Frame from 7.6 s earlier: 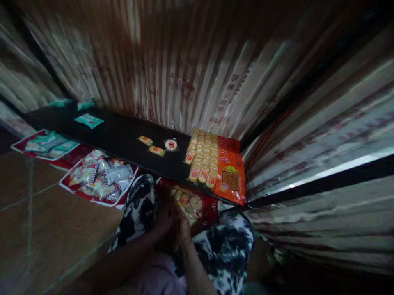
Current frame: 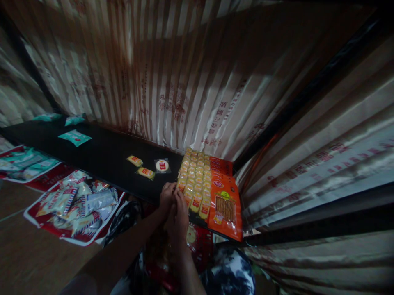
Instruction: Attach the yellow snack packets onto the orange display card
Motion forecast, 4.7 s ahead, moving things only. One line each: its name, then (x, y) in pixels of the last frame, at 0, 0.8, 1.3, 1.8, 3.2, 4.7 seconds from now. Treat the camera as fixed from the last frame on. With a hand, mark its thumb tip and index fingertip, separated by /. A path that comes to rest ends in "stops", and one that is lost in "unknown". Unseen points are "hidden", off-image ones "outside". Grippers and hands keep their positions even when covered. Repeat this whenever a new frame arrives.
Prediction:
left hand: (176, 190)/(179, 187) (177, 189)/(176, 182) (177, 190)/(178, 185) (177, 190)/(177, 184) (176, 191)/(177, 183) (158, 252)/(165, 240)
right hand: (175, 206)/(175, 193) (185, 204)/(186, 193) (185, 203)/(187, 192) (185, 208)/(186, 196) (188, 224)/(190, 212) (169, 251)/(169, 241)

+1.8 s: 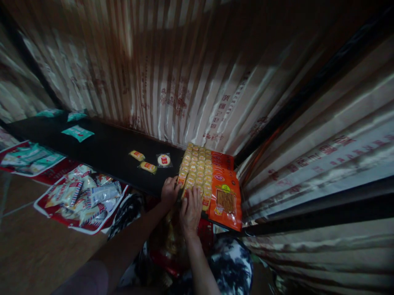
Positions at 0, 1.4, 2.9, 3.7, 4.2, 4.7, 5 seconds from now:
left hand: (179, 183)/(179, 178) (178, 185)/(179, 177) (161, 241)/(167, 230) (166, 240)/(170, 229) (166, 235)/(168, 226) (165, 232)/(168, 226) (164, 230)/(166, 225)
right hand: (187, 200)/(188, 189) (190, 215)/(191, 204) (172, 240)/(172, 231) unknown

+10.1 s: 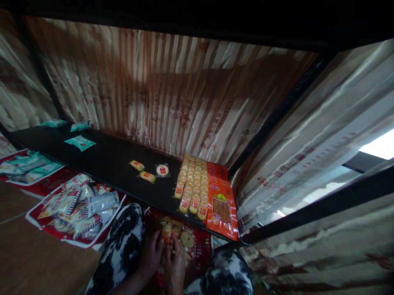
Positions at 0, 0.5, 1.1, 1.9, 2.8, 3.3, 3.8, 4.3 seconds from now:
yellow snack packets with red labels: (167, 234) (168, 212) (172, 196) (177, 196) (178, 196) (181, 196) hidden hidden
left hand: (163, 239)/(162, 232) (164, 218)/(165, 211) (168, 199)/(170, 193) (172, 197)/(175, 192) (175, 193)/(174, 186) (181, 193)/(180, 183) stops
right hand: (168, 244)/(170, 235) (170, 233)/(169, 223) (171, 217)/(170, 206) (172, 211)/(173, 201) (188, 213)/(188, 202) (193, 202)/(198, 192) (190, 197)/(196, 189) (190, 198)/(195, 189)

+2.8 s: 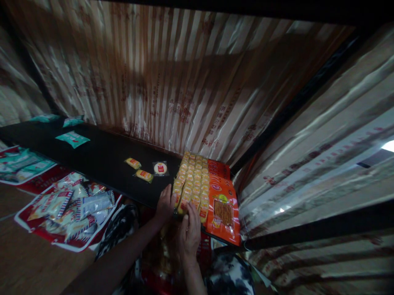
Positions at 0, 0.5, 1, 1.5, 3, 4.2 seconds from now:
left hand: (173, 194)/(172, 186) (180, 194)/(179, 183) (179, 190)/(179, 181) (180, 191)/(178, 180) (183, 168)/(184, 165) (185, 152)/(189, 156)
right hand: (186, 218)/(187, 205) (192, 205)/(198, 194) (189, 199)/(196, 190) (189, 200)/(195, 190) (196, 180)/(199, 173) (196, 168)/(199, 163)

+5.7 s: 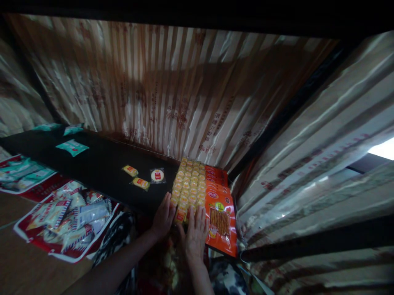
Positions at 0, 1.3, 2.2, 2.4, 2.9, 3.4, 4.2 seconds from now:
left hand: (173, 207)/(170, 195) (176, 206)/(172, 193) (173, 205)/(171, 193) (172, 205)/(170, 192) (171, 203)/(169, 192) (170, 201)/(168, 192) (169, 218)/(166, 205)
right hand: (180, 222)/(191, 208) (186, 208)/(191, 197) (189, 217)/(196, 205) (188, 223)/(194, 209) (180, 228)/(186, 214) (180, 232)/(185, 217) (173, 241)/(172, 230)

